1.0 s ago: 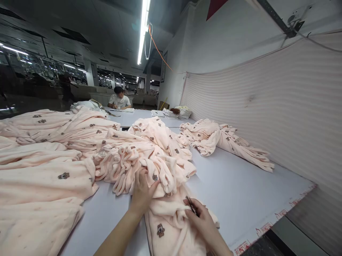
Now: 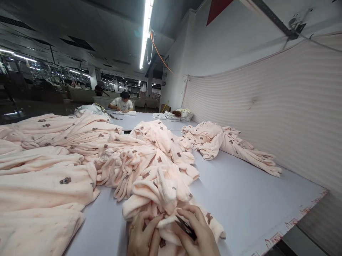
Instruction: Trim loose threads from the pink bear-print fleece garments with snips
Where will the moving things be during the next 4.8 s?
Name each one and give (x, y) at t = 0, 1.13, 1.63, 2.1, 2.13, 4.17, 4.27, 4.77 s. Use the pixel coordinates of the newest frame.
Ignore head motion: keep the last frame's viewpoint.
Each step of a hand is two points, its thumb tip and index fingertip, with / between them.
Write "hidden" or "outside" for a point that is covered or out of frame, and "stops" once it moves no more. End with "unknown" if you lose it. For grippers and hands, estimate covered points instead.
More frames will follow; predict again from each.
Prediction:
black thread snips: (185, 227) (176, 216) (173, 229) (172, 228) (173, 226) (190, 246) (191, 246) outside
bunched pink bear-print fleece garments: (163, 203) (156, 207) (157, 210) (160, 209) (160, 210) (164, 210) (163, 208) (163, 211)
left hand: (156, 231)/(163, 219) (153, 225)/(161, 226) (151, 217)/(161, 214) (157, 221)/(167, 212) (158, 221)/(167, 212) unknown
right hand: (184, 228)/(178, 220) (181, 222)/(176, 220) (171, 232)/(168, 218) (173, 230)/(169, 224) (174, 229)/(169, 224) (189, 247)/(184, 248) (196, 254)/(188, 249) outside

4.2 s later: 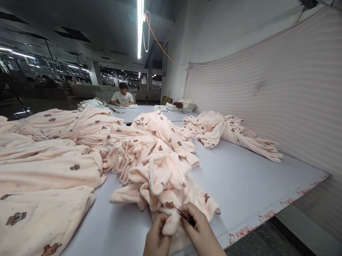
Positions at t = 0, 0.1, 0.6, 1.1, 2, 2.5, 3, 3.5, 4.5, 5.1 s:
black thread snips: (185, 217) (187, 217) (185, 226) (184, 225) (186, 206) (192, 214) (183, 237) (184, 216) (179, 205) (175, 195)
right hand: (185, 218)/(181, 218) (192, 223)/(184, 219) (190, 228)/(185, 228) (184, 228)/(181, 221) (184, 210)/(179, 202) (188, 213)/(184, 212) (181, 240)/(177, 238) (190, 223)/(182, 218) (185, 209)/(177, 204) (177, 199)/(174, 199)

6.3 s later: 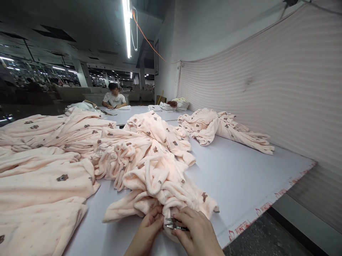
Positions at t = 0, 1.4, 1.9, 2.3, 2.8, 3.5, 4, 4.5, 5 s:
black thread snips: (176, 226) (191, 218) (198, 192) (207, 188) (202, 195) (195, 188) (195, 191) (190, 203) (193, 200)
bunched pink bear-print fleece garments: (159, 192) hidden (147, 201) (148, 191) (147, 191) (148, 186) (151, 184) stops
right hand: (176, 228)/(171, 221) (196, 222)/(189, 219) (193, 190)/(187, 191) (203, 187)/(202, 190) (196, 193)/(194, 191) (196, 191)/(193, 190) (190, 191)/(186, 186) (186, 207)/(185, 201) (189, 200)/(187, 197)

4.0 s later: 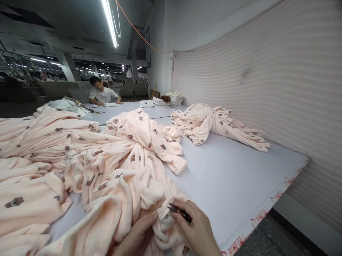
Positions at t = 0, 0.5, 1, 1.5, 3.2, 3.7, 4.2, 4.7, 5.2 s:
black thread snips: (181, 212) (175, 227) (178, 223) (176, 224) (196, 216) (187, 217) (181, 214) stops
bunched pink bear-print fleece garments: (122, 212) (127, 207) (129, 205) (124, 208) (107, 207) stops
pink bear-print fleece garment: (163, 181) (163, 181) (163, 181) (163, 181) (170, 204) (167, 207) (165, 217) (166, 220) (169, 222)
left hand: (160, 212)/(168, 198) (157, 204)/(162, 194) (156, 202)/(160, 189) (156, 204)/(153, 190) (171, 226)/(173, 223) (169, 217)/(173, 215) (163, 208)/(173, 205) (164, 208)/(175, 206) (163, 208)/(170, 201)
right hand: (176, 212)/(171, 205) (170, 233)/(169, 225) (174, 225)/(172, 220) (171, 225)/(170, 217) (189, 215)/(185, 213) (189, 219)/(183, 212) (181, 217)/(176, 211) (181, 216)/(176, 210) (181, 212)/(176, 208)

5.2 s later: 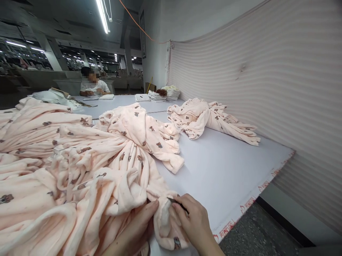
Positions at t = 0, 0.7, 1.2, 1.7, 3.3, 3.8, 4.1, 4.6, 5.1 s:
black thread snips: (178, 204) (181, 218) (188, 200) (207, 177) (195, 165) (192, 171) (192, 187) (185, 204) (191, 207)
bunched pink bear-print fleece garments: (102, 208) (102, 208) (102, 208) (105, 180) (100, 178) (59, 199) hidden hidden hidden
pink bear-print fleece garment: (167, 213) (165, 200) (166, 199) (171, 188) (170, 179) (142, 185) (123, 189) stops
pink bear-print fleece garment: (144, 131) (144, 131) (144, 131) (144, 131) (144, 131) (150, 155) (152, 156) (154, 158) (155, 160)
left hand: (160, 200)/(167, 194) (159, 196)/(155, 182) (160, 197)/(165, 186) (163, 170)/(166, 172) (172, 178)/(173, 178) unknown
right hand: (178, 203)/(173, 200) (175, 220)/(174, 206) (182, 204)/(185, 199) (199, 173)/(195, 178) (188, 163)/(187, 171) (186, 169)/(185, 173) (185, 184)/(185, 189) (182, 205)/(177, 200) (187, 204)/(185, 202)

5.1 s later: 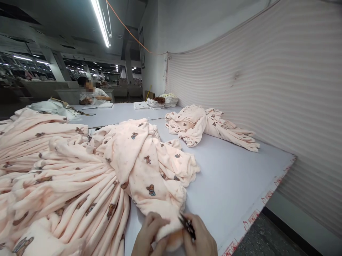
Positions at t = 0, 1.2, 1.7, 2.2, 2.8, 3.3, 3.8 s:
black thread snips: (188, 226) (186, 196) (180, 212) (183, 207) (180, 208) (170, 215) (182, 199)
pink bear-print fleece garment: (145, 174) (138, 172) (136, 167) stops
pink bear-print fleece garment: (169, 173) (167, 197) (166, 201) (166, 202) (162, 204) (157, 209) (162, 188)
left hand: (168, 231)/(170, 227) (164, 237)/(161, 232) (158, 214)/(154, 213) (162, 209)/(165, 215) (159, 209)/(162, 206) (149, 216)/(153, 216) (166, 222)/(166, 204)
right hand: (182, 223)/(181, 219) (180, 194)/(177, 189) (173, 212)/(173, 209) (178, 203)/(179, 208) (174, 205)/(171, 202) (169, 213)/(165, 211) (180, 201)/(176, 202)

